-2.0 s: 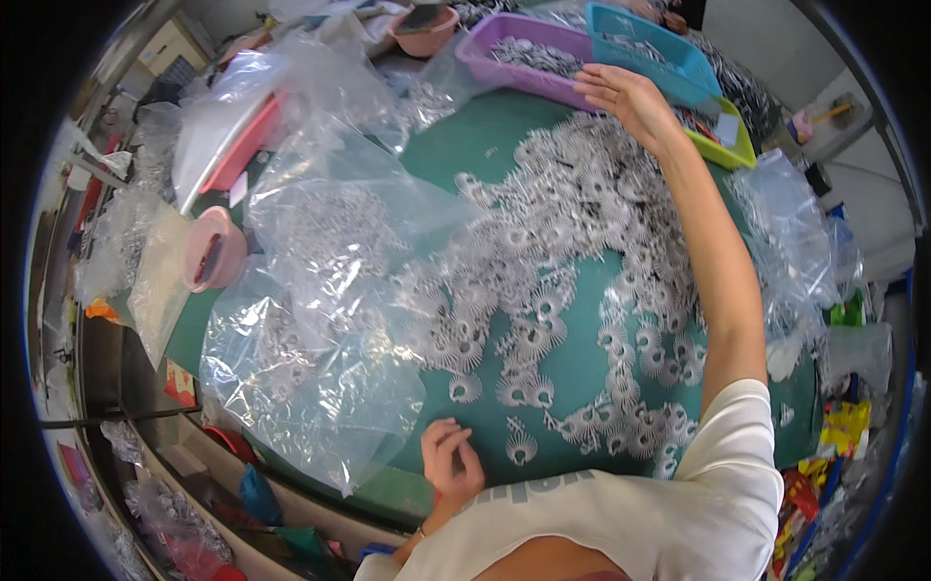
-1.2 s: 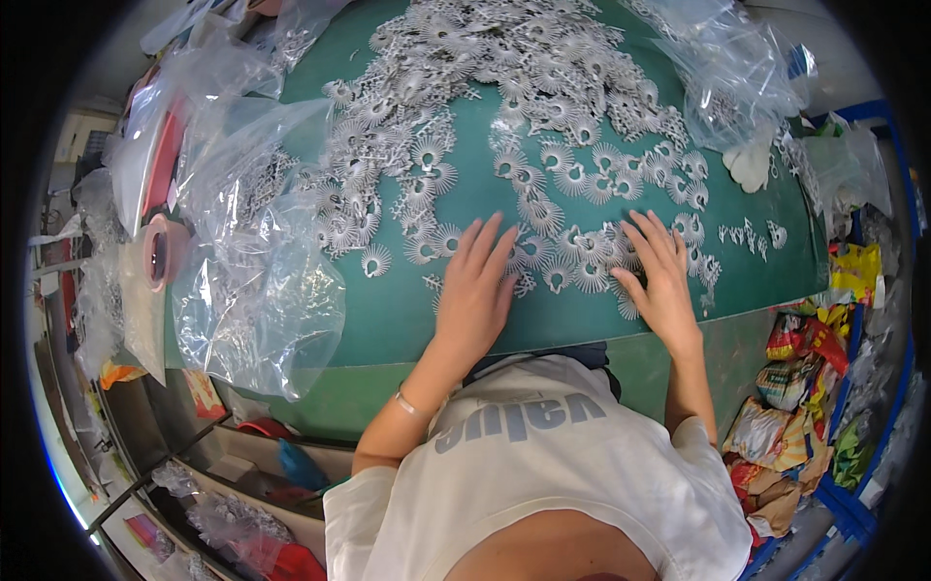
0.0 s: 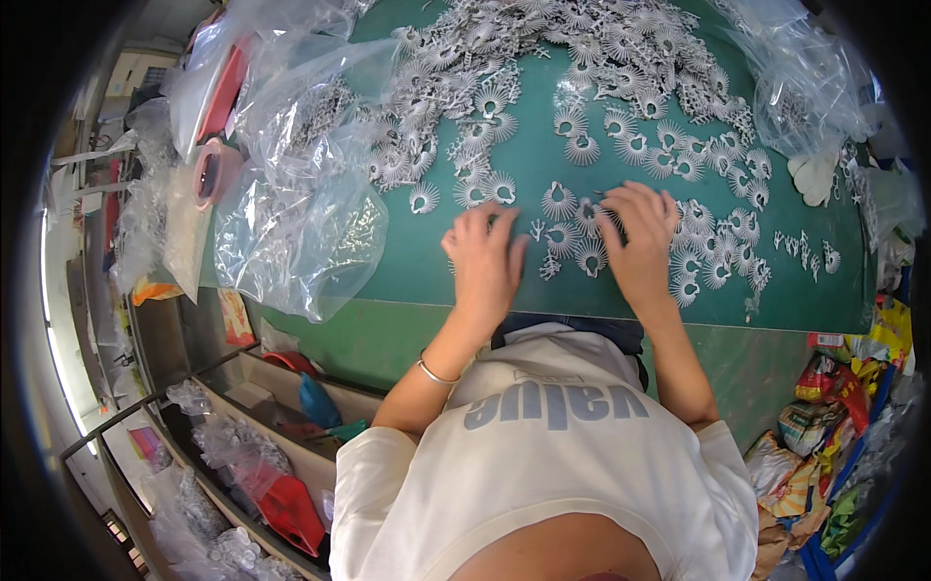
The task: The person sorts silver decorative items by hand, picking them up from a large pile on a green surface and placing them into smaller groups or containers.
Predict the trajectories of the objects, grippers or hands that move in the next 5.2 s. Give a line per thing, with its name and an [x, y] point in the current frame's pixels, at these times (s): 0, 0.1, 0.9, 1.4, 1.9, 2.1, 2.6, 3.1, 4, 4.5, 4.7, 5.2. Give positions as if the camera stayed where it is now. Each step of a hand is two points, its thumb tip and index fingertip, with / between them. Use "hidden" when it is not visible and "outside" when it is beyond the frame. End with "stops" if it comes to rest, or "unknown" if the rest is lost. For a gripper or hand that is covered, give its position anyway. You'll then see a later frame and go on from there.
small silver branch charm: [537, 229] [537, 229] [503, 226] [612, 235] [805, 244] hidden hidden hidden hidden hidden hidden hidden
left hand: [518, 239]/[516, 211] [537, 241]/[538, 213] [503, 240]/[496, 222] [598, 250]/[607, 229] [604, 223]/[616, 192] [595, 224]/[603, 198] [606, 226]/[618, 203] [674, 251]/[702, 231] [653, 216]/[669, 184] [583, 226]/[592, 201] [600, 236]/[602, 205] [623, 240]/[632, 232]
right hand: [603, 218]/[608, 201] [631, 214]/[636, 200] [691, 219]/[677, 212] [650, 226]/[642, 221] [810, 248]/[814, 245] [790, 238]/[799, 227] [741, 232]/[744, 222] [817, 125]/[818, 115] [738, 202]/[744, 182] [687, 246]/[691, 225] [685, 248]/[691, 231] [687, 248]/[690, 234]

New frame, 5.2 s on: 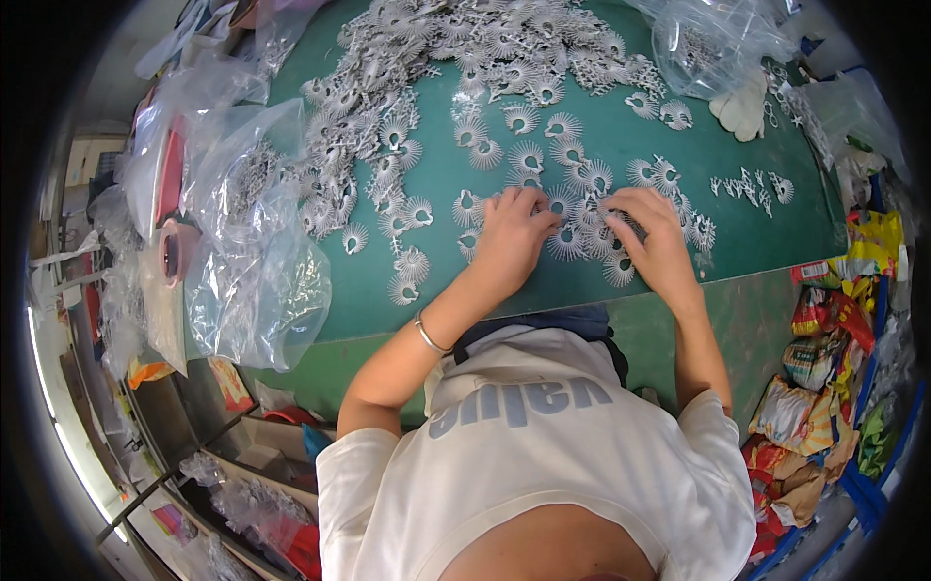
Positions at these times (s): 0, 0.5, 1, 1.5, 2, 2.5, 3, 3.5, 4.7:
left hand: [550, 231]/[557, 221] [546, 224]/[557, 207] [563, 225]/[567, 211] [564, 179]/[560, 169] outside [529, 294]/[518, 244] [551, 334]/[551, 292] [538, 329]/[536, 308] [478, 266]/[486, 242]
right hand: [614, 221]/[613, 207] [625, 226]/[623, 212] [630, 230]/[630, 214] [633, 234]/[621, 223] [660, 235]/[671, 208] [623, 250]/[652, 196] [606, 275]/[621, 214] [589, 292]/[600, 236] [574, 235]/[578, 231]

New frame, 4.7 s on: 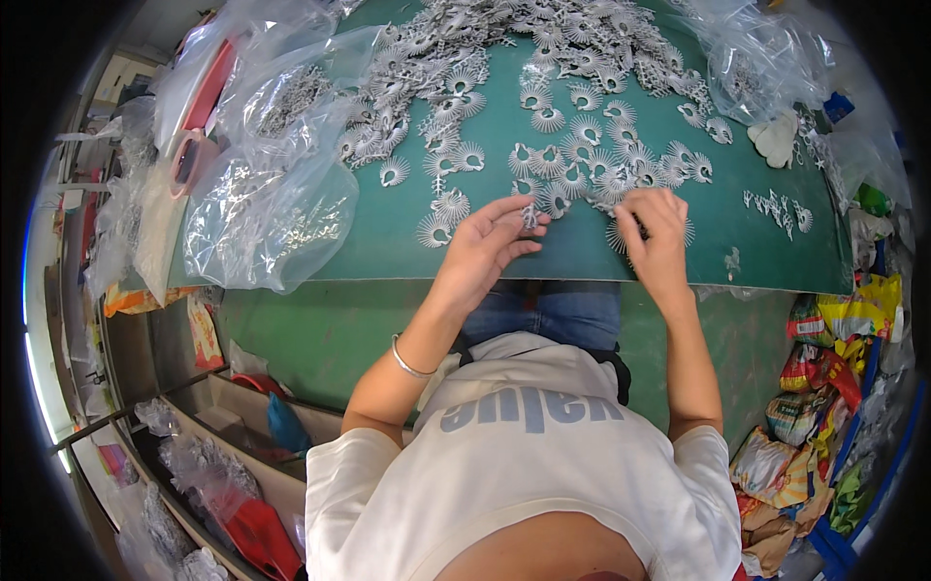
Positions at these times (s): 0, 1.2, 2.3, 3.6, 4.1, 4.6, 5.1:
bunch of small silver branch charms: [529, 216] [552, 228] [565, 238] [558, 214] [561, 227] [562, 226] [564, 235]
left hand: [523, 220]/[532, 201] [547, 219]/[563, 211] [593, 237]/[601, 235] [567, 182]/[584, 206] [558, 229]/[577, 208] [558, 239]/[577, 205] [568, 238]/[582, 213]
right hand: [620, 211]/[624, 209] [666, 191]/[658, 187] [610, 224]/[600, 226] [623, 222]/[620, 201] [619, 211]/[621, 194] [635, 194]/[638, 184] [658, 174]/[658, 178]

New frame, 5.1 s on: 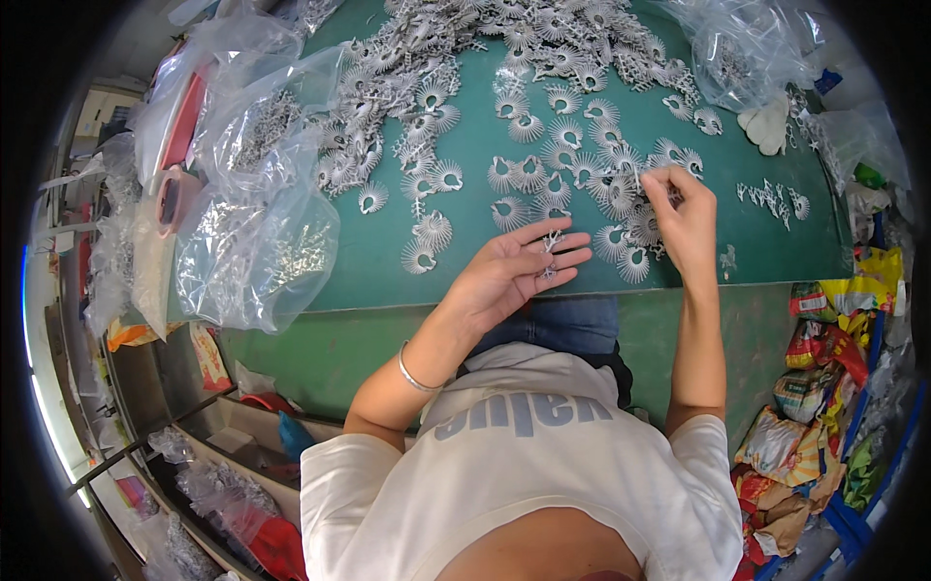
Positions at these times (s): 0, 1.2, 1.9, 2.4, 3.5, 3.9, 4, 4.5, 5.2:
silver fan-shaped ornament: [689, 163] [689, 163] [689, 163] [689, 163] [689, 163] [691, 177] [699, 178] [710, 190] [710, 190]
bunch of small silver branch charms: [550, 250] [571, 261] [570, 265] [645, 227] hidden hidden hidden hidden hidden
small silver cross charm: hidden hidden hidden hidden hidden [685, 159] [685, 159] [695, 184] [699, 165]
left hand: [554, 254]/[567, 223] [571, 256]/[593, 219] [570, 238]/[590, 230] [655, 238]/[657, 178] [616, 228]/[632, 198] [631, 217]/[645, 187] [635, 216]/[645, 184] [629, 194]/[647, 170] [664, 200]/[668, 180]
right hand: [645, 176]/[646, 179] [586, 239]/[587, 225] [757, 190]/[760, 180] [666, 195]/[647, 186] [697, 186]/[705, 180] [700, 194]/[706, 186] [699, 191]/[708, 177] [695, 186]/[702, 173] [702, 177]/[706, 166]

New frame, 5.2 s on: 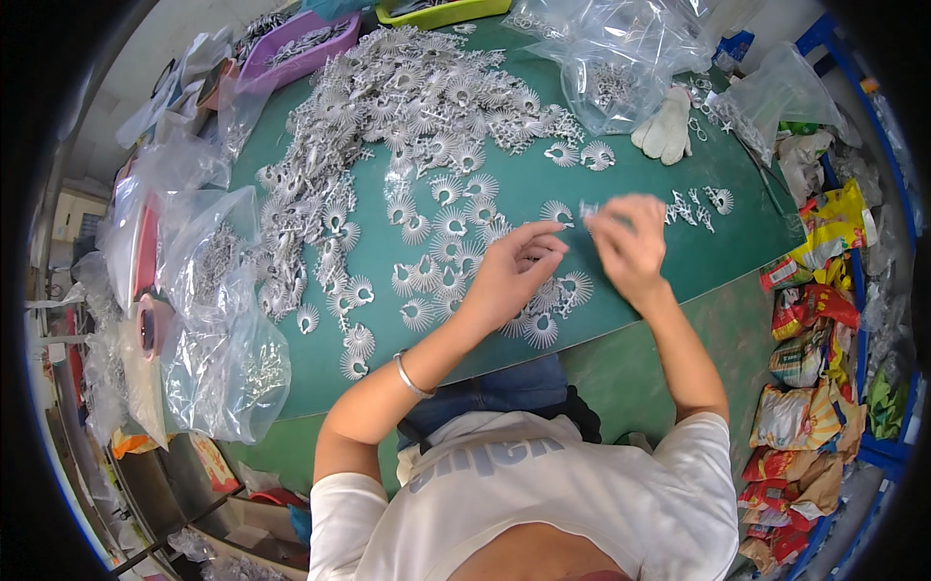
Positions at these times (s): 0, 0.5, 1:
left hand: [559, 260]/[562, 236] [559, 240]/[564, 204] [559, 229]/[567, 201]
right hand: [597, 221]/[595, 212] [634, 158]/[624, 135] [655, 101]/[646, 94]

